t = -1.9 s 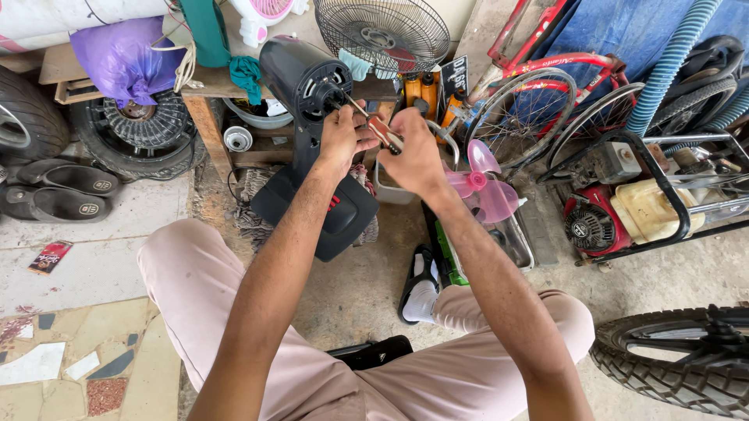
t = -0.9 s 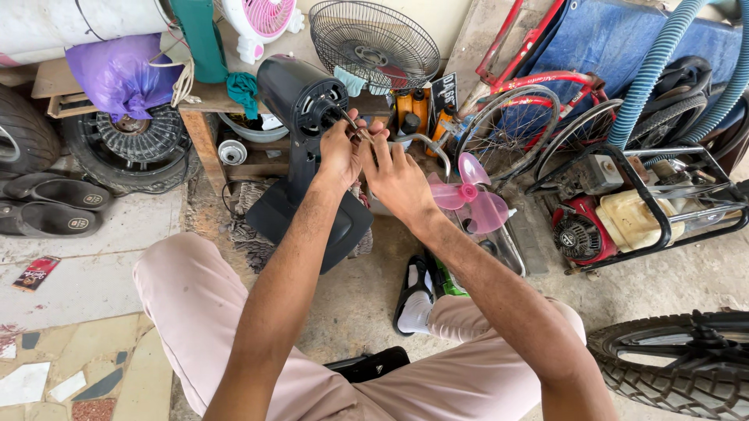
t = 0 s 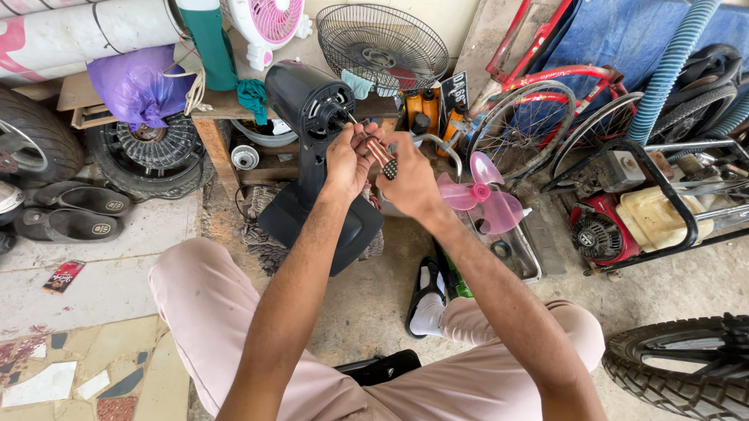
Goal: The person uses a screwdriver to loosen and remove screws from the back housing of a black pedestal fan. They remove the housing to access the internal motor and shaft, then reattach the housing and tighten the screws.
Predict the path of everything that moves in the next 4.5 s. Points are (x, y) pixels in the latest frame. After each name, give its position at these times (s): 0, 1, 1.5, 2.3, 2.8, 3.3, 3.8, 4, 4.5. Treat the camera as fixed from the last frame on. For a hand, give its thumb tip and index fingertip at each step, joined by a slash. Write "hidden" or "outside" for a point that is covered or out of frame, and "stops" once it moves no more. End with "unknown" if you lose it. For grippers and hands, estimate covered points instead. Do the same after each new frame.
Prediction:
screwdriver with stars-and-stripes handle: (374, 149) (373, 137) (387, 137) (386, 134) (386, 140) (404, 136) (404, 121) (393, 118) (369, 112)
left hand: (348, 124)/(359, 131) (347, 123)/(359, 131) (350, 121)/(360, 134) (351, 123)/(363, 138) (351, 125)/(362, 140) (348, 133)/(366, 147) (384, 158)/(388, 165) (384, 160)/(386, 167) (378, 146)/(380, 154)
right hand: (382, 171)/(388, 137) (392, 167)/(382, 145) (393, 154)/(401, 143) (391, 142)/(396, 131) (398, 139)/(393, 144) (415, 143)/(414, 138) (417, 128)/(419, 120) (403, 122)/(407, 112) (374, 115)/(389, 105)

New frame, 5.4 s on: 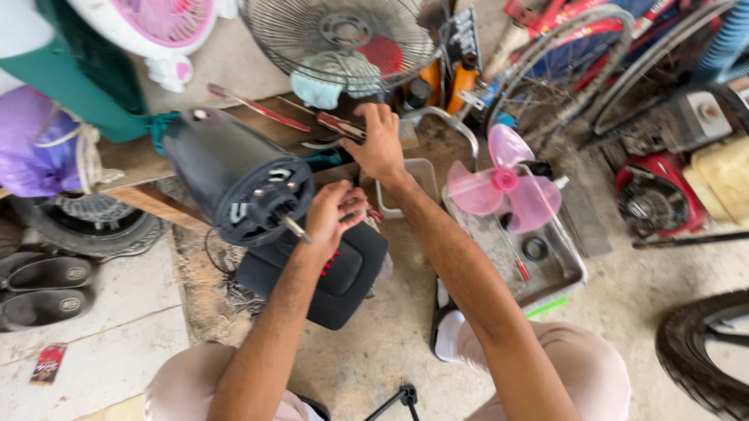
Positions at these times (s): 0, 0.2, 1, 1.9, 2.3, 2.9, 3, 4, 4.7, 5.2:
black pedestal fan body: (275, 222) (275, 222) (275, 222) (275, 222) (275, 222) (275, 222) (275, 222) (275, 222) (232, 236) (219, 238)
small metal screw: hidden hidden hidden hidden hidden hidden hidden (308, 257) (204, 291) hidden
left hand: (344, 183)/(349, 188) (347, 184)/(352, 189) (360, 181)/(363, 186) (438, 250)/(430, 247) (455, 257)/(447, 254) (455, 255)/(447, 252) (450, 248)/(442, 250) (303, 254)/(317, 257) (205, 281)/(129, 258) (190, 268)/(123, 251)
right hand: (346, 143)/(359, 114) (348, 140)/(357, 118) (367, 148)/(378, 111) (475, 242)/(474, 236) (467, 247)/(467, 240) (467, 233)/(473, 224) (460, 226)/(467, 217) (311, 275)/(307, 258) (214, 297)/(214, 291) (204, 276)/(184, 273)

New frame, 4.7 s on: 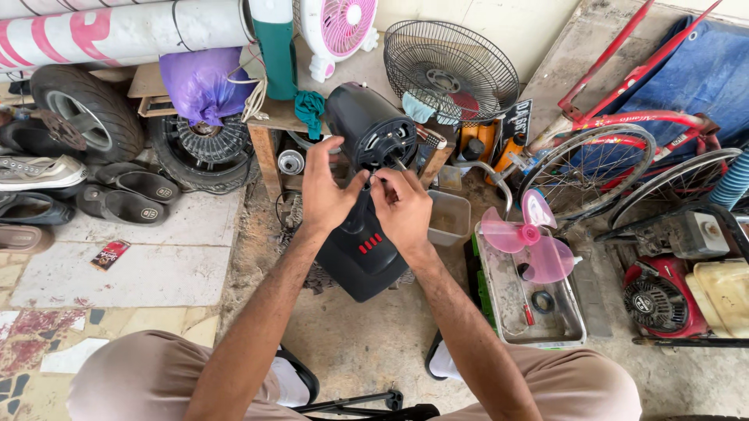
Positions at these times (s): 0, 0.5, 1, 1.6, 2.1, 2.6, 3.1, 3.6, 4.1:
left hand: (365, 174)/(339, 140) (358, 164)/(340, 133) (349, 157)/(338, 132) stops
right hand: (375, 180)/(379, 174) (375, 164)/(372, 155) (367, 159)/(359, 152) (358, 157)/(357, 149) (358, 158)/(359, 150) (356, 160)/(357, 149) (359, 160)/(364, 157) stops

